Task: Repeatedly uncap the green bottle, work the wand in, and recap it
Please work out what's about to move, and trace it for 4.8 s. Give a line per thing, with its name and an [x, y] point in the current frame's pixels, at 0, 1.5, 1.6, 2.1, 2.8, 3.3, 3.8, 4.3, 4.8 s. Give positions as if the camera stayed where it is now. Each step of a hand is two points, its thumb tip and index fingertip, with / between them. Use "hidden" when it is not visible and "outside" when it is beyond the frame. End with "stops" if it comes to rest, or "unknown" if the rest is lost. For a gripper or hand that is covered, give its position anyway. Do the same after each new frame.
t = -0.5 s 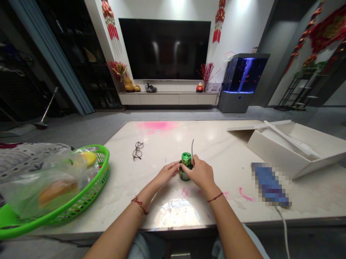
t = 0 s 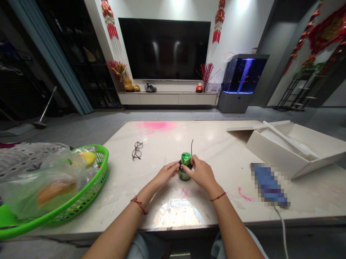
dark green glass bottle: [184, 173] [184, 174] [184, 174] [184, 174] [184, 172] [186, 170] [192, 170] stops
shiny green cap: [186, 158] [186, 158] [186, 158] [187, 156] [192, 155] [200, 161] [199, 168] stops
left hand: [180, 165]/[182, 161] [180, 164]/[183, 161] [180, 164]/[183, 161] [179, 164]/[182, 162] [179, 164]/[182, 161] [180, 164]/[182, 161] [178, 160]/[180, 155] [202, 170]/[201, 158] [198, 166]/[197, 158]
right hand: [183, 166]/[191, 166] [182, 165]/[188, 162] [182, 165]/[188, 162] [183, 163]/[190, 163] [187, 161]/[195, 162] [196, 168]/[204, 168] [198, 176]/[203, 171] [201, 174]/[204, 170] [203, 173]/[204, 164]

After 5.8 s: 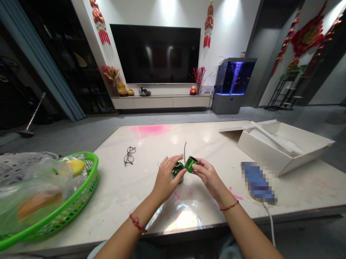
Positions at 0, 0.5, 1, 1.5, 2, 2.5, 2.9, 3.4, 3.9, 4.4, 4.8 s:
shiny green cap: [191, 164] [189, 167] [189, 171] [196, 165] [194, 172] [204, 167] stops
left hand: [186, 171]/[184, 157] [190, 178]/[186, 163] [190, 181]/[187, 168] [180, 176]/[174, 157] [178, 181]/[173, 162] [179, 181]/[175, 166] stops
right hand: [193, 166]/[191, 161] [192, 170]/[189, 163] [190, 177]/[190, 165] [196, 169]/[198, 161] [195, 175]/[197, 169] [204, 169]/[207, 165] [204, 169]/[208, 161] [195, 169]/[193, 161] [190, 171]/[187, 170] [187, 168]/[187, 170] [188, 167]/[189, 169]

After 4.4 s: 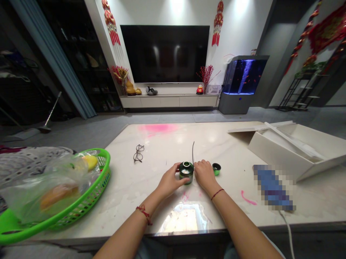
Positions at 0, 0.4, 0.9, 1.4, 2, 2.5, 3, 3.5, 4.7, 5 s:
thin white stick: hidden hidden [196, 160] [202, 158] [202, 149] [198, 153] [197, 157] [192, 159] [185, 164] hidden
left hand: [189, 180]/[185, 165] [189, 180]/[185, 165] [189, 180]/[184, 165] [193, 178]/[184, 164] [193, 174]/[182, 163] [193, 175]/[184, 164] [192, 176]/[186, 162] [190, 178]/[185, 162] stops
right hand: [196, 168]/[195, 170] [197, 167]/[198, 168] [202, 163]/[202, 163] [208, 158]/[206, 157] [212, 147]/[211, 146] [209, 147]/[208, 146] [205, 149]/[203, 148] [197, 154]/[193, 152] [187, 162]/[185, 162] [196, 157]/[193, 156]

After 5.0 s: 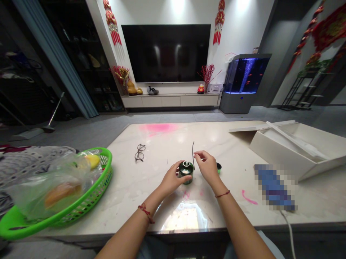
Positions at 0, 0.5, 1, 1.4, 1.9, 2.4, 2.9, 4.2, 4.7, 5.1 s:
thin black reed wand: [193, 154] [193, 154] [192, 155] [181, 157] [191, 169] [183, 160] [182, 160] [191, 140] [187, 143] [180, 145]
right hand: [196, 156]/[193, 155] [195, 168]/[199, 169] [196, 168]/[197, 170] [199, 169]/[198, 172] [207, 180]/[205, 177] [196, 171]/[197, 171] [198, 171]/[199, 172] [191, 152]/[191, 152] [187, 158]/[187, 158] [187, 161]/[186, 162]

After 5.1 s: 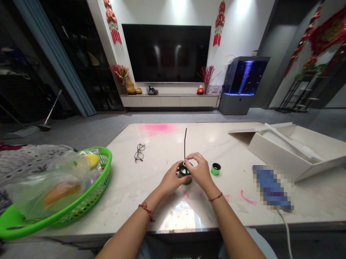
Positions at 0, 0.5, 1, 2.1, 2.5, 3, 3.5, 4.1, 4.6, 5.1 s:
thin black reed wand: [185, 145] [186, 149] [186, 148] [180, 159] [178, 157] [179, 158] [180, 158] [180, 158] [179, 157] [175, 152]
left hand: [190, 177]/[186, 161] [190, 177]/[186, 162] [190, 177]/[186, 162] [190, 177]/[186, 162] [190, 177]/[186, 163] [188, 182]/[185, 163] [182, 182]/[183, 171] [183, 183]/[183, 171] [182, 182]/[184, 171] [180, 177]/[181, 166]
right hand: [188, 161]/[186, 162] [188, 162]/[186, 162] [186, 159]/[184, 158] [190, 163]/[184, 160] [186, 163]/[183, 162] [194, 172]/[191, 163] [187, 183]/[187, 169] [187, 183]/[187, 170] [186, 182]/[187, 169] [182, 178]/[186, 167]

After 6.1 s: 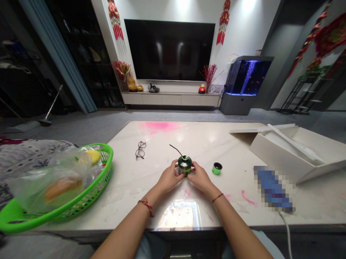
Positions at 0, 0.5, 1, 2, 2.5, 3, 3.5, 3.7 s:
dark green glass bottle: [185, 165] [185, 164] [184, 160] [186, 150] [186, 147] [184, 144] stops
thin black reed wand: [177, 149] [176, 146] [176, 141] [181, 132] [181, 129] [178, 128] stops
left hand: [184, 175]/[181, 161] [182, 173]/[180, 163] [178, 169]/[179, 161] [176, 170]/[178, 165] [175, 168]/[177, 164] [172, 164]/[176, 163] stops
right hand: [189, 176]/[187, 164] [185, 174]/[187, 162] [183, 169]/[186, 159] [184, 158]/[190, 151] [185, 154]/[189, 147] [183, 150]/[188, 142] stops

